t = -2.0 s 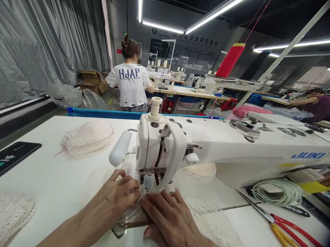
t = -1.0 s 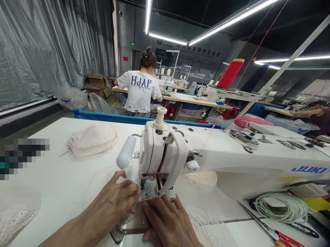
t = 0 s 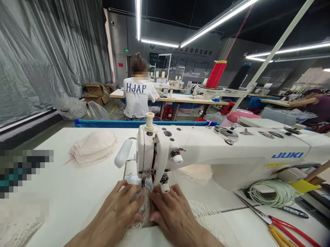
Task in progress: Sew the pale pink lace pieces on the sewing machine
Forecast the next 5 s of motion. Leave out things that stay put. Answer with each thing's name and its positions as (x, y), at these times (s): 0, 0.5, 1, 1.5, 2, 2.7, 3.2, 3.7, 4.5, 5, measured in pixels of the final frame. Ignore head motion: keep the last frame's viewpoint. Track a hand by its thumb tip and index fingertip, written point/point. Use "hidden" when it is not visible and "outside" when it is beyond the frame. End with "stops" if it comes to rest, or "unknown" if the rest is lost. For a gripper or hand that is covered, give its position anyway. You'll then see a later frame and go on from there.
pale pink lace piece: (143, 204) (143, 208) (144, 201) (137, 188) (137, 185) (133, 178) (130, 175) (149, 239) (139, 223) (140, 213)
left hand: (147, 205)/(146, 201) (144, 202)/(145, 206) (143, 207)/(146, 210) (144, 208)/(144, 212) (142, 202)/(147, 203) (139, 200)/(144, 200) (135, 188)/(142, 184) outside/(147, 246) (134, 195)/(136, 200) (137, 190)/(140, 197)
right hand: (148, 213)/(149, 198) (148, 225)/(150, 213) (149, 235)/(153, 220) (147, 241)/(152, 223) (147, 227)/(147, 204) (147, 224)/(147, 199) (147, 210)/(147, 199) (155, 214)/(154, 215) (140, 243)/(145, 215) (147, 213)/(146, 196)

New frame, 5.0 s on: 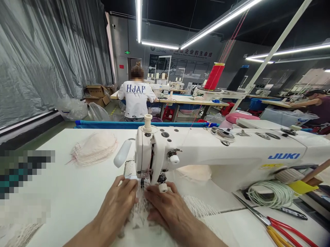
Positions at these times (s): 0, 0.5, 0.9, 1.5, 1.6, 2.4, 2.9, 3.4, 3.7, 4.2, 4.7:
pale pink lace piece: (139, 213) (140, 205) (139, 201) (138, 193) (137, 192) (138, 189) (137, 188) (133, 175) (134, 174) (136, 181) (135, 180)
left hand: (136, 190)/(139, 197) (147, 221)/(145, 214) (128, 201)/(142, 198) (133, 204)/(141, 215) (134, 206)/(144, 213) (136, 210)/(145, 214) (137, 213)/(145, 215) (143, 196)/(148, 191) (142, 198)/(146, 192) (141, 205)/(142, 205) (140, 203)/(142, 206)
right hand: (145, 213)/(145, 196) (146, 216)/(149, 217) (148, 211)/(148, 214) (149, 214)/(146, 220) (150, 213)/(146, 219) (149, 213)/(148, 221) (147, 216)/(148, 219) (143, 213)/(144, 188) (145, 215)/(146, 192) (149, 209)/(153, 197) (149, 212)/(147, 198)

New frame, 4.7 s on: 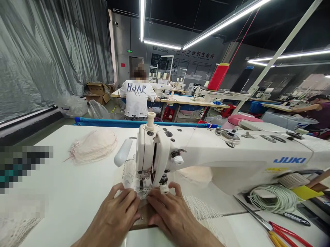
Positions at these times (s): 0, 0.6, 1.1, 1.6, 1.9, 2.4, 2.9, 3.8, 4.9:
pale pink lace piece: (134, 180) (128, 177) outside hidden hidden hidden outside (119, 215) (97, 205)
left hand: (139, 205)/(141, 207) (132, 195)/(135, 180) outside unknown
right hand: (148, 214)/(147, 199) (147, 211)/(148, 200) outside unknown

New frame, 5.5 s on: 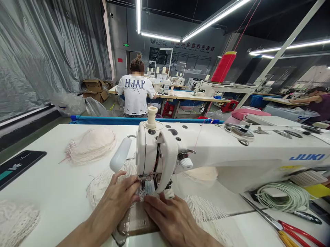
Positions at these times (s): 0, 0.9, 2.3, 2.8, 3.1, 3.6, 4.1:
pale pink lace piece: (106, 187) (108, 185) hidden hidden hidden (142, 244) (142, 244)
sheer mesh lining piece: hidden hidden hidden (201, 171) (236, 216) hidden hidden
left hand: (138, 189)/(138, 197) (137, 202)/(146, 200) unknown
right hand: (153, 212)/(143, 206) (152, 216)/(144, 214) outside (210, 192)/(202, 186) (293, 244)/(268, 236) unknown

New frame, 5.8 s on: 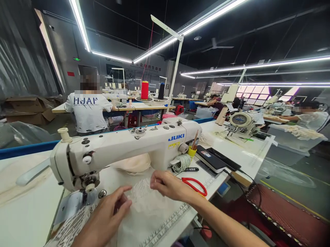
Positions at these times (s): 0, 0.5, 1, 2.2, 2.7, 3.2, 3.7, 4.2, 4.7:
pale pink lace piece: (72, 230) (112, 208) (141, 193) stops
pale pink lace piece: (147, 199) (166, 199) hidden (72, 239) (73, 236) outside (70, 237) (73, 227) (70, 223)
sheer mesh lining piece: (147, 207) (167, 204) hidden outside outside outside outside (75, 246) (74, 237)
right hand: (152, 188)/(153, 188) (169, 189)/(176, 195) unknown

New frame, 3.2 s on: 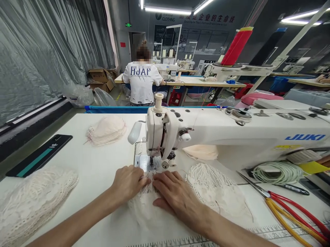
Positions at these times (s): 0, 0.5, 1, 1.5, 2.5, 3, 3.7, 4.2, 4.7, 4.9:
pale pink lace piece: (147, 200) (152, 196) (152, 189) (150, 184) (155, 177) (157, 179) (154, 180) stops
sheer mesh lining piece: (148, 211) (152, 209) (153, 202) (151, 194) (156, 193) (159, 195) (154, 200) (154, 200) (155, 200) (156, 198)
left hand: (144, 174)/(136, 184) (149, 184)/(155, 181) (149, 175)/(156, 171) (146, 168)/(151, 168) (154, 186)/(151, 190) (152, 193)/(156, 200) (148, 192)/(151, 203) (149, 201)/(153, 209) (151, 202)/(156, 210) (155, 202)/(158, 210)
right hand: (151, 203)/(152, 186) (152, 200)/(155, 180) (153, 189)/(156, 172) (156, 182)/(154, 166) (162, 191)/(158, 192) (167, 197)/(165, 206) (167, 201)/(163, 209) (166, 212)/(165, 217) (166, 218)/(166, 221) (166, 218)/(165, 222)

